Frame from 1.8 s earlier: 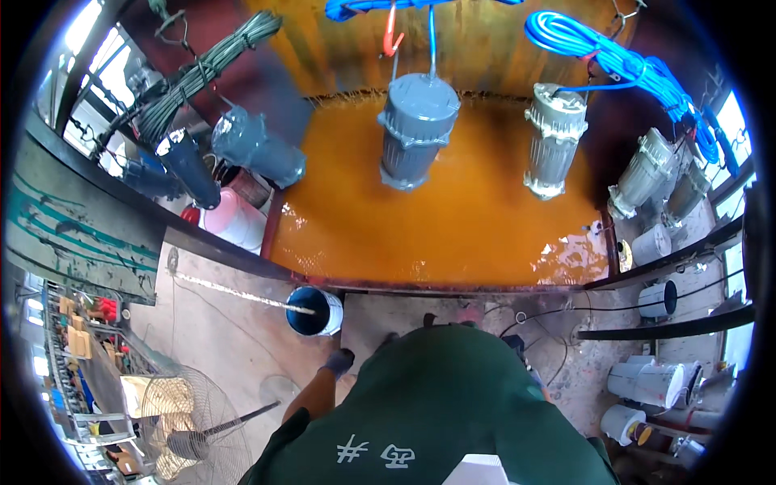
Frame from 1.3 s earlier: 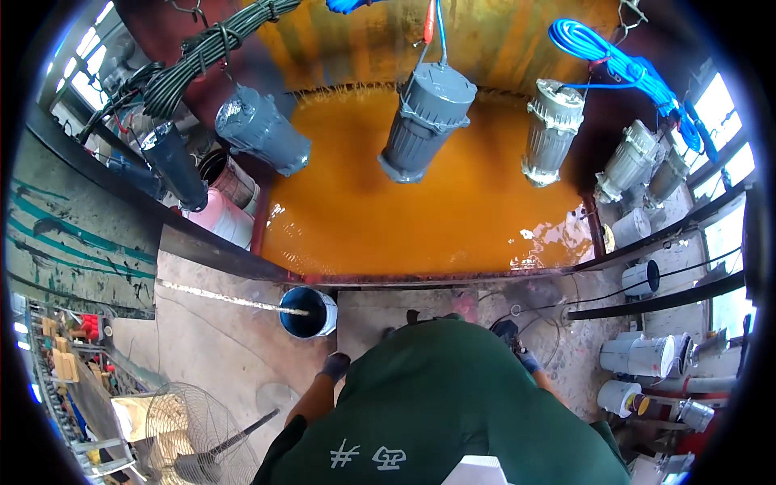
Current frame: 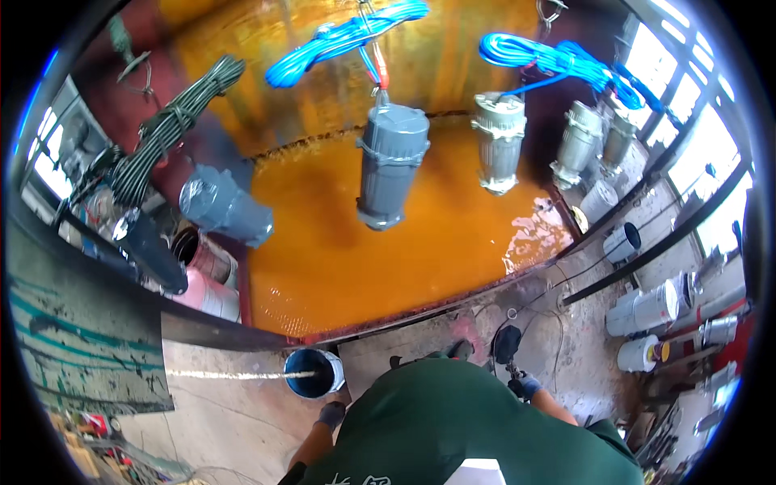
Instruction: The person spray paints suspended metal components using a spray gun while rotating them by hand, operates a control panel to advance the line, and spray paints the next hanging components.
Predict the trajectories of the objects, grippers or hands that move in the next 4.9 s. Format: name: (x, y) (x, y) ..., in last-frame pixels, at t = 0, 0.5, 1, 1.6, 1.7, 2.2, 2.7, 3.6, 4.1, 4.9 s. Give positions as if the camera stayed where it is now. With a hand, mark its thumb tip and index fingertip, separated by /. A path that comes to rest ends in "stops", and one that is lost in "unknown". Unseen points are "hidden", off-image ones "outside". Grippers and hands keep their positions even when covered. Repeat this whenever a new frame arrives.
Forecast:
metal paint spray gun: (514, 373) (515, 384) (510, 381) (510, 385) (512, 384) (522, 378) (535, 383) (549, 349) (588, 255) (585, 252)
ribbed cylindrical metal pump: (500, 141) (500, 141) (500, 141) (500, 141) (500, 141) (500, 141) (500, 141) (500, 141) (500, 141) (492, 156)
coiled blue cable bundle: (546, 58) (546, 58) (546, 58) (546, 58) (546, 58) (546, 58) (546, 58) (546, 58) (534, 68) (514, 64)
left hand: (347, 404)/(345, 400) (344, 384)/(342, 380) (345, 369)/(343, 364) (373, 340)/(372, 330) (384, 335)/(382, 325) (472, 317)/(474, 305) (512, 322)/(515, 310) (426, 326)/(423, 305) (585, 129)/(597, 113) (586, 94)/(588, 75)
right hand: (507, 384)/(512, 379) (503, 392)/(508, 387) (502, 390)/(505, 388) (503, 393)/(504, 391) (504, 393)/(505, 392) (513, 388)/(514, 385) (528, 392)/(527, 390) (547, 353)/(547, 354) (586, 262)/(587, 255) (585, 260)/(586, 262)

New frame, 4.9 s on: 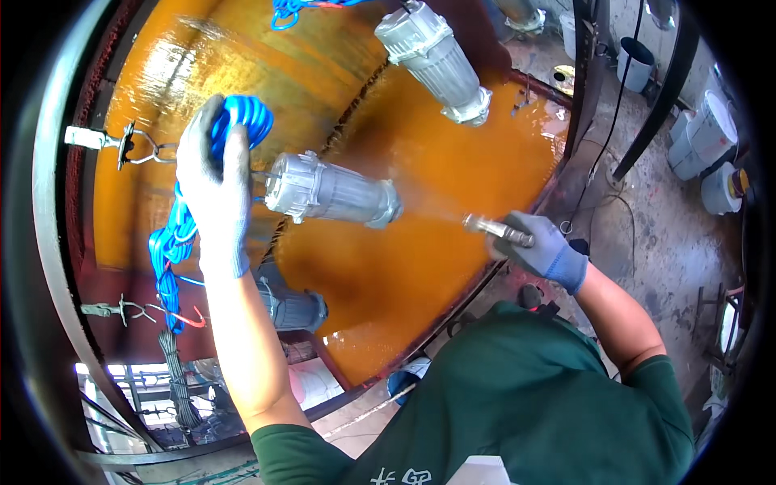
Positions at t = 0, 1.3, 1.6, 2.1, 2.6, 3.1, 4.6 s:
metal paint spray gun: (497, 230) (489, 245) (487, 234) (471, 223) (471, 210) (480, 234) (486, 213)
ribbed cylindrical metal pump: (331, 193) (332, 200) (329, 212) (326, 216) (330, 206) (328, 205) (330, 197)
coiled blue cable bundle: (218, 152) (197, 150) (212, 117) (212, 156) (203, 179) (194, 194) (191, 239)
left hand: (238, 130)/(216, 102) (180, 255)/(157, 246) (182, 231)/(148, 221) (217, 215)/(172, 182) (207, 262)/(188, 241) (190, 285)/(169, 281) (201, 249)/(182, 238)
right hand: (499, 246)/(508, 240) (494, 256)/(502, 252) (488, 247)/(496, 242) (472, 235)/(481, 223) (474, 222)/(483, 210) (484, 239)/(491, 231) (490, 228)/(491, 221)

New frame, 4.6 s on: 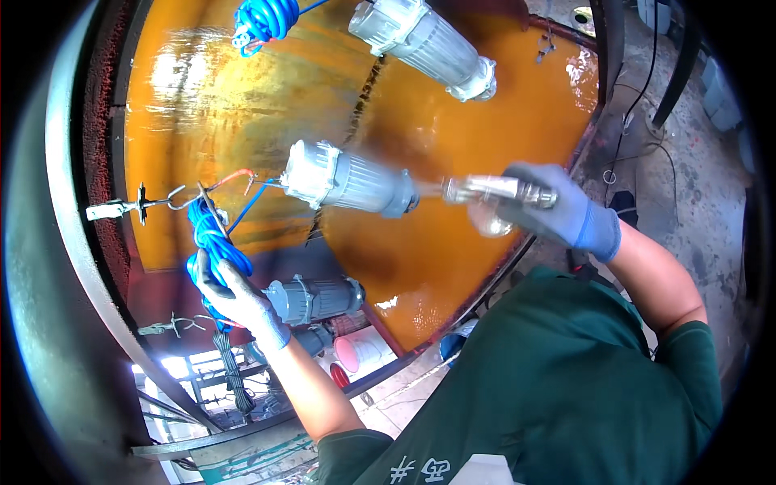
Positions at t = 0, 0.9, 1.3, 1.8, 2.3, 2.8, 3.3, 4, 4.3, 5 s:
metal paint spray gun: (495, 194) (502, 200) (506, 230) (510, 192) (511, 198) (515, 190) (511, 209) (512, 201) (512, 198) (513, 188)
ribbed cylindrical metal pump: (348, 179) (350, 177) (350, 182) (351, 186) (350, 191) (350, 189) (345, 194) (344, 208) (342, 208) (341, 213)
coiled blue cable bundle: (216, 246) (219, 243) (218, 246) (216, 244) (211, 227) (209, 218) (206, 213) (205, 197) (204, 188) (203, 188)
left hand: (218, 263)/(201, 254) (222, 255)/(204, 250) (222, 258)/(202, 255) (216, 269)/(203, 261) (203, 272)/(202, 271) (208, 268)/(202, 268) (208, 269)/(202, 265) (191, 247)/(194, 250) (188, 234)/(193, 234) (194, 231)/(195, 233)
right hand: (499, 212)/(502, 202) (505, 213)/(511, 206) (511, 234)/(517, 226) (507, 204)/(507, 201) (513, 213)/(512, 204) (512, 215)/(515, 208) (511, 220)/(513, 216) (511, 213)/(511, 209) (516, 212)/(518, 204) (511, 198)/(514, 198)

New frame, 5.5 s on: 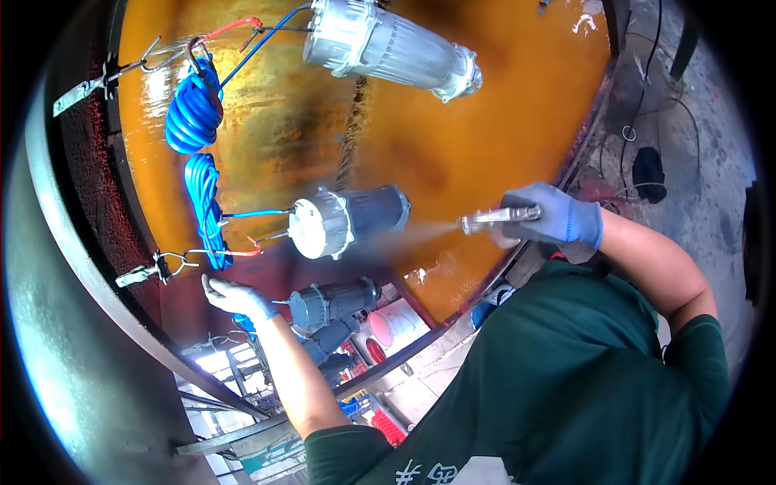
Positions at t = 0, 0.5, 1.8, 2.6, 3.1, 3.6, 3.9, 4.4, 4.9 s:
metal paint spray gun: (501, 219) (495, 188) (480, 197) (487, 211) (452, 180) (454, 229) (468, 228) (473, 172) (490, 202)
coiled blue cable bundle: (207, 211) (208, 187) (217, 224) (223, 245) (226, 253) (225, 262) stops
left hand: (210, 281)/(203, 278) (187, 188)/(188, 181) (208, 245)/(190, 226) (214, 280)/(198, 253) (224, 322)/(216, 297) (229, 331)/(223, 315) (229, 330)/(224, 314) (230, 318)/(225, 311) (226, 316)/(223, 311)
right hand: (505, 234)/(512, 223) (493, 209)/(497, 202) (483, 213)/(487, 201) (496, 224)/(501, 212) (456, 200)/(463, 185) (465, 238)/(468, 223) (477, 238)/(481, 221) (476, 186)/(483, 176) (500, 208)/(501, 195)

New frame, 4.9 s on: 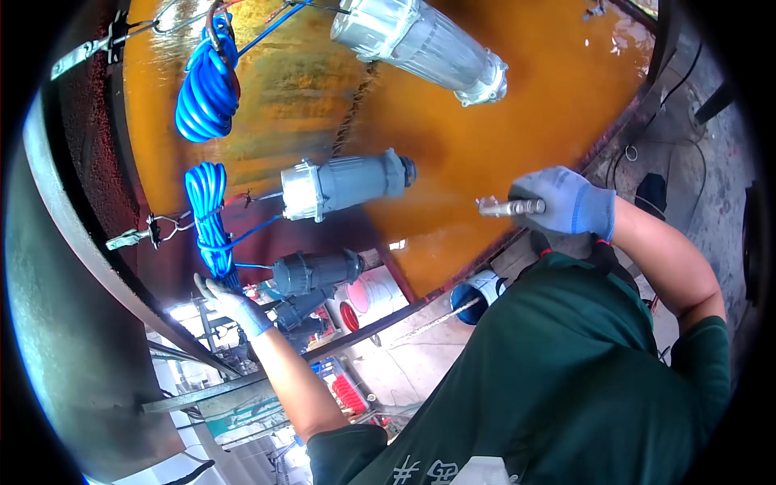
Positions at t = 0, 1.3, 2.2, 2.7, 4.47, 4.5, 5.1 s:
metal paint spray gun: (509, 207) (506, 189) (515, 170) (498, 160) (346, 232) (341, 219) (315, 185)
ribbed cylindrical metal pump: (346, 183) (343, 189) (343, 204) (341, 209) (302, 250) (304, 247) (339, 197)
coiled blue cable bundle: (212, 222) (220, 252) (214, 231) (211, 218) (223, 245) (225, 240) (226, 271)
left hand: (204, 279)/(201, 272) (212, 301)/(212, 285) (222, 274)/(206, 277) (189, 246)/(163, 235) (249, 301)/(234, 292) (252, 300)/(237, 292) (497, 315)/(499, 313)
right hand: (518, 217)/(522, 202) (511, 200)/(517, 187) (522, 190)/(530, 176) (507, 172)/(514, 158) (354, 240)/(342, 220) (360, 239)/(348, 221) (324, 195)/(306, 172)

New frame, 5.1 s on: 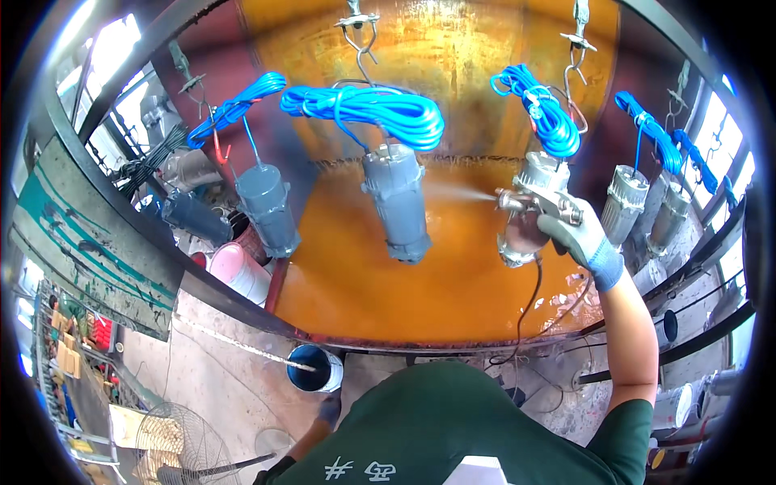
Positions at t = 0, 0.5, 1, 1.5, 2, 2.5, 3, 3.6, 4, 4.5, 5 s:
metal paint spray gun: (533, 210) (537, 188) (556, 156) (546, 264) (482, 325) (488, 341) (502, 338) (531, 223) (511, 171) (496, 128) (493, 212)
coiled blue cable bundle: (367, 112) (367, 112) (367, 112) (367, 112) (367, 112) (367, 112) (367, 112) (318, 90) (349, 77) (368, 77) (360, 74)
left hand: (338, 397)/(337, 397) (336, 408)/(335, 411) (335, 409)/(334, 414) (255, 387)/(240, 388) (119, 316)/(98, 313) (119, 334)/(105, 330) (263, 261)/(262, 224) (297, 127)/(289, 98) (295, 99)/(294, 88) (307, 93)/(312, 82) (297, 98)/(301, 85)
right hand: (542, 221)/(531, 198) (546, 204)/(532, 185) (560, 167)/(542, 138) (554, 275)/(540, 258) (461, 316)/(453, 306) (480, 345)/(477, 332) (495, 351)/(503, 345) (534, 248)/(527, 227) (505, 189)/(522, 192) (501, 137)/(515, 108) (491, 232)/(489, 211)

